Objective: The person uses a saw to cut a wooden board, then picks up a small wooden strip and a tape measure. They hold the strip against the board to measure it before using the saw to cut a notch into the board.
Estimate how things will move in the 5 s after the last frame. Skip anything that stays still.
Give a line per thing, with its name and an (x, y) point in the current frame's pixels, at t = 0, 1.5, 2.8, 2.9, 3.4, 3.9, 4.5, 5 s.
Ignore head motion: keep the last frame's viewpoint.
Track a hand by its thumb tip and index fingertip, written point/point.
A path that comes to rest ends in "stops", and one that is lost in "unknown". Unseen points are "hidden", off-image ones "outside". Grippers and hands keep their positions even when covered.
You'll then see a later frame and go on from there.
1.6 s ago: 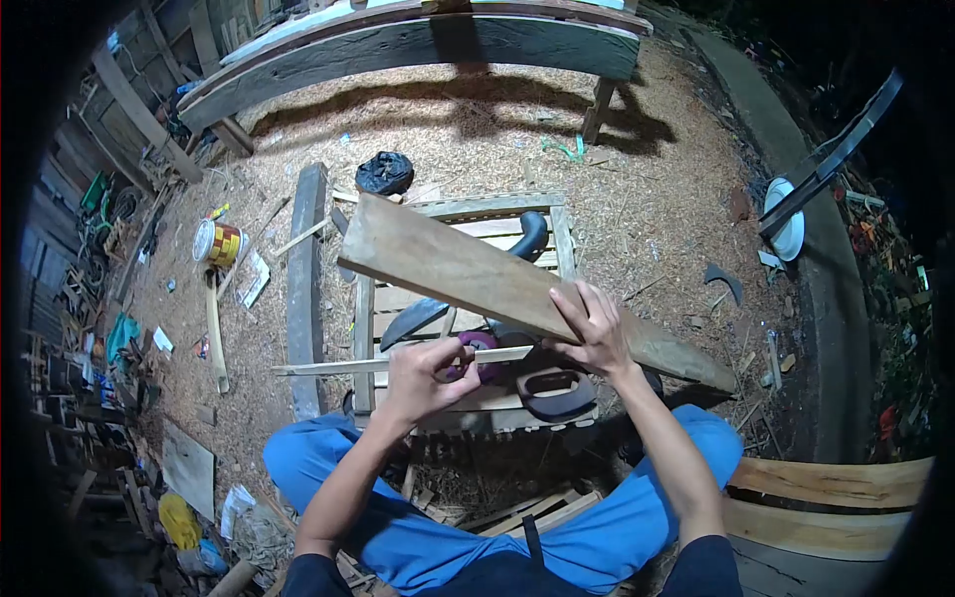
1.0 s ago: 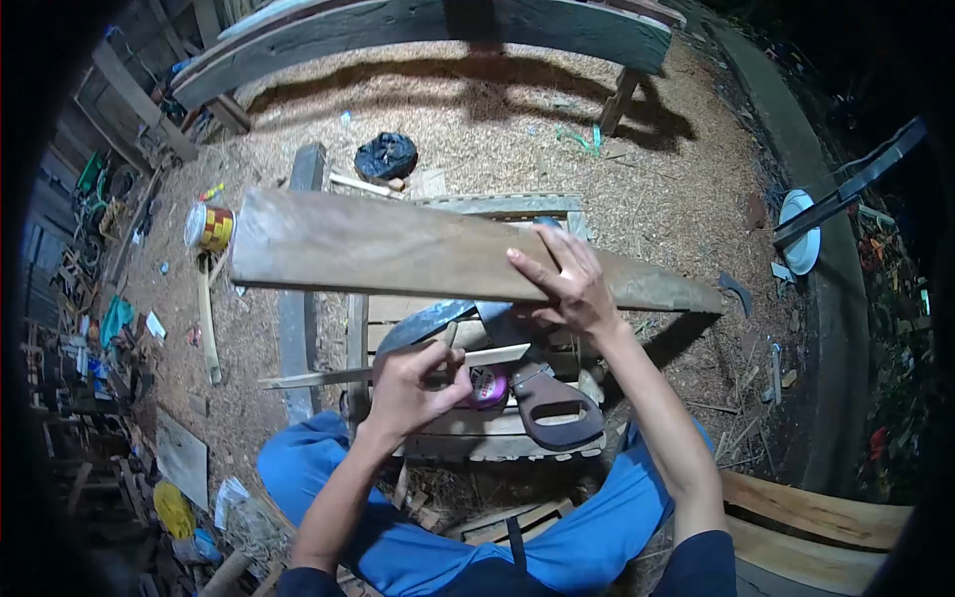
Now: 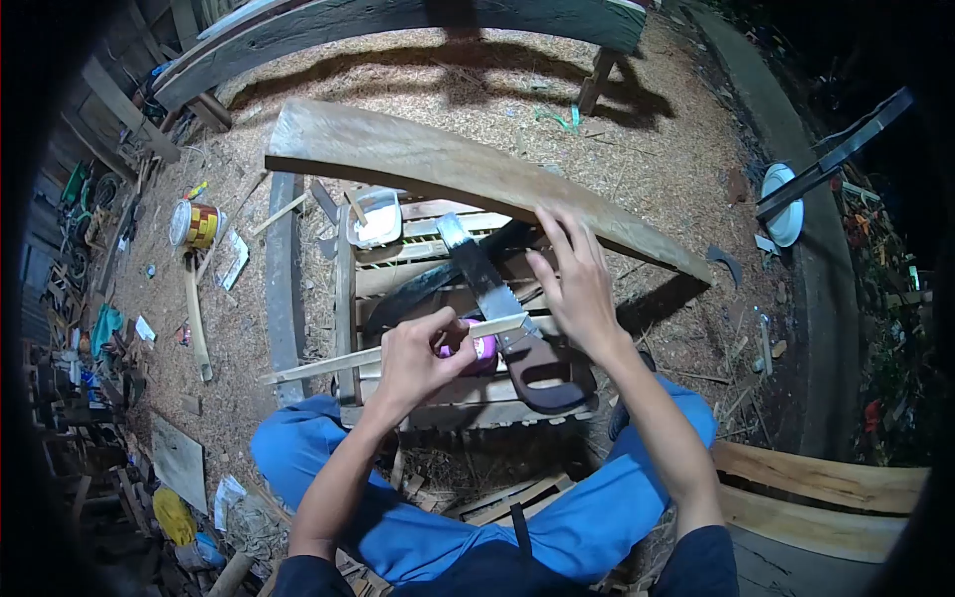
thin pale wooden strip: (391, 352) (495, 362) (507, 363) stops
hand saw with brown handle: (510, 325) (614, 388) (592, 393) (591, 392) (592, 397) (599, 405) stops
left hand: (469, 337)/(454, 327) (596, 367)/(588, 351) (590, 362)/(581, 350) (588, 362)/(579, 352) (591, 360)/(580, 351) (589, 361)/(579, 353) (592, 356)/(581, 345) (590, 353)/(580, 345)
right hand: (538, 250)/(544, 201) (627, 463)/(634, 451) (603, 460)/(609, 443) (596, 461)/(602, 443) (599, 464)/(607, 447) (604, 466)/(613, 452) (601, 476)/(607, 466) (604, 469)/(614, 462)

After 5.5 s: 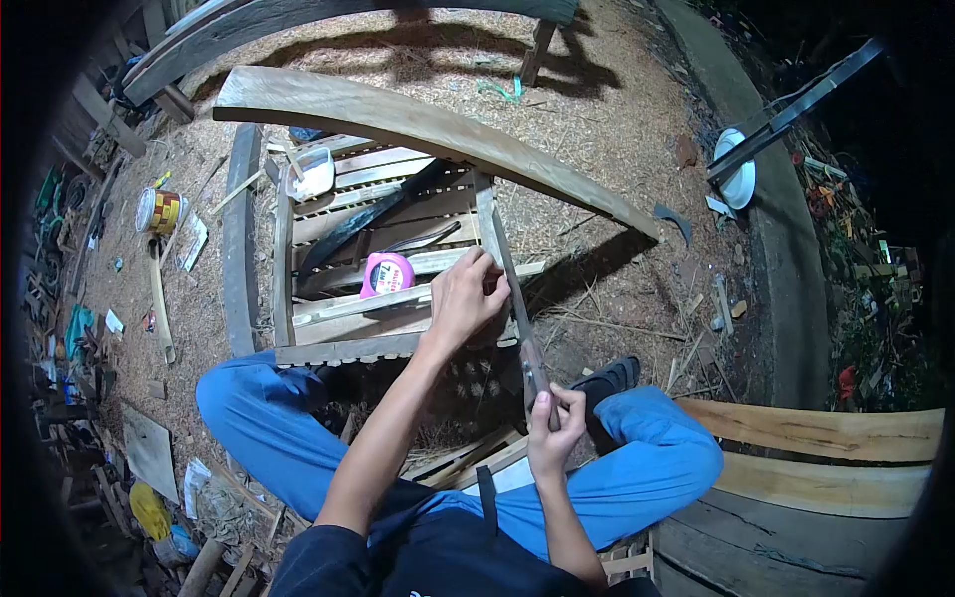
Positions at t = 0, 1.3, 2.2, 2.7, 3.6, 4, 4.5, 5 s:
right hand: (538, 393)/(547, 386) (537, 376)/(545, 372) (547, 394)/(558, 389) (540, 371)/(551, 366) (550, 386)/(557, 382) (545, 387)/(551, 361) (537, 372)/(544, 349) (541, 369)/(546, 349)

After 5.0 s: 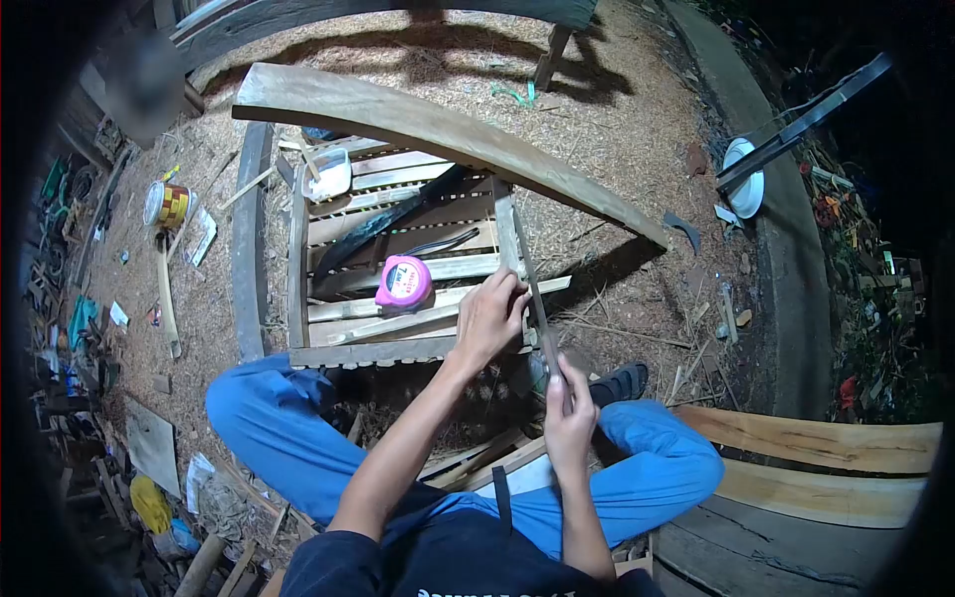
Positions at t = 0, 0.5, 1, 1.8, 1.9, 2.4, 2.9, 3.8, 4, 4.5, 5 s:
hand saw with brown handle: (543, 328) (552, 367) (543, 330) (543, 321) (549, 357) (548, 355) (543, 338) (554, 350) (553, 349) (558, 356) (553, 331)
right hand: (556, 377)/(562, 356) (561, 414)/(568, 391) (551, 379)/(558, 356) (555, 370)/(559, 350) (562, 401)/(565, 380) (558, 400)/(563, 379) (550, 388)/(556, 367) (564, 391)/(569, 371) (560, 394)/(564, 373) (567, 399)/(576, 376) (562, 379)/(571, 357)

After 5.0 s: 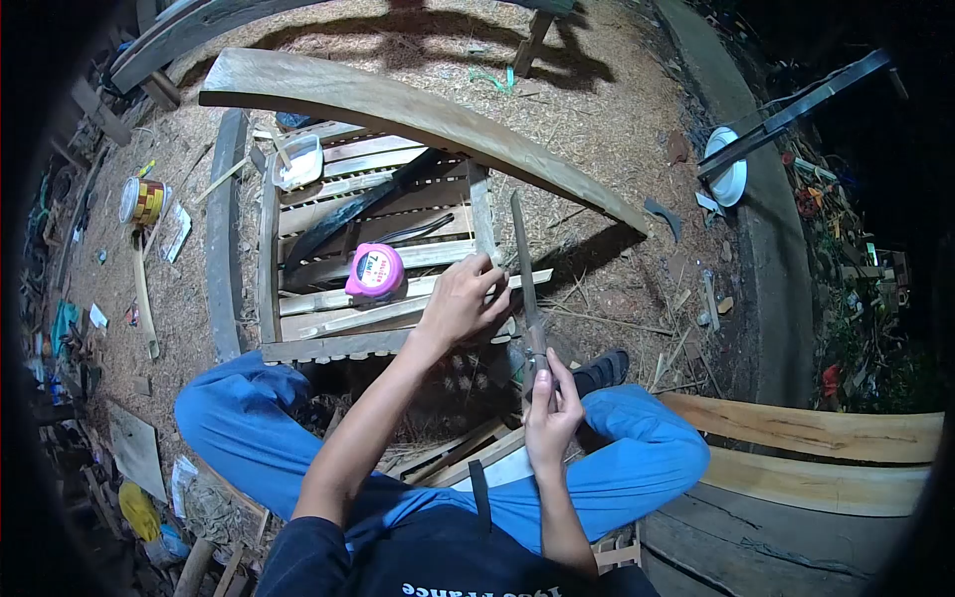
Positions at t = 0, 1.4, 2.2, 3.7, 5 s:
hand saw with brown handle: (531, 319) (527, 336) (530, 352) (524, 314) (529, 350)
right hand: (542, 370)/(551, 347) (536, 387)/(543, 366) (540, 402)/(547, 380) (533, 358)/(541, 338) (537, 397)/(544, 376)

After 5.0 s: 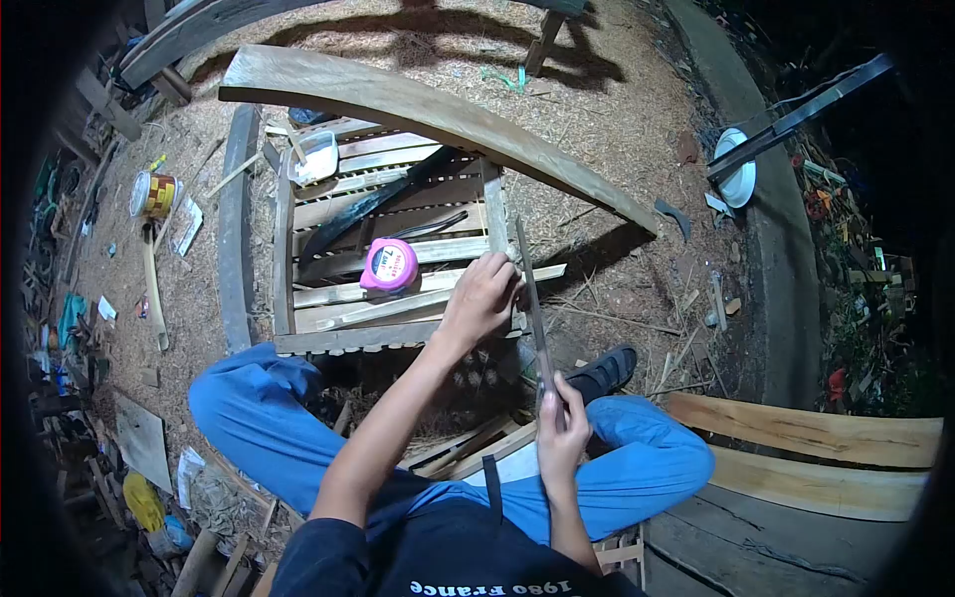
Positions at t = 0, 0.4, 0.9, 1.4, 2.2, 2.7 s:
hand saw with brown handle: (540, 345) (542, 346) (540, 343) (538, 328) (535, 316) (542, 352)
right hand: (547, 390)/(555, 370) (548, 393)/(553, 376) (550, 388)/(558, 367) (545, 375)/(549, 356) (544, 367)/(551, 346) (548, 399)/(555, 378)

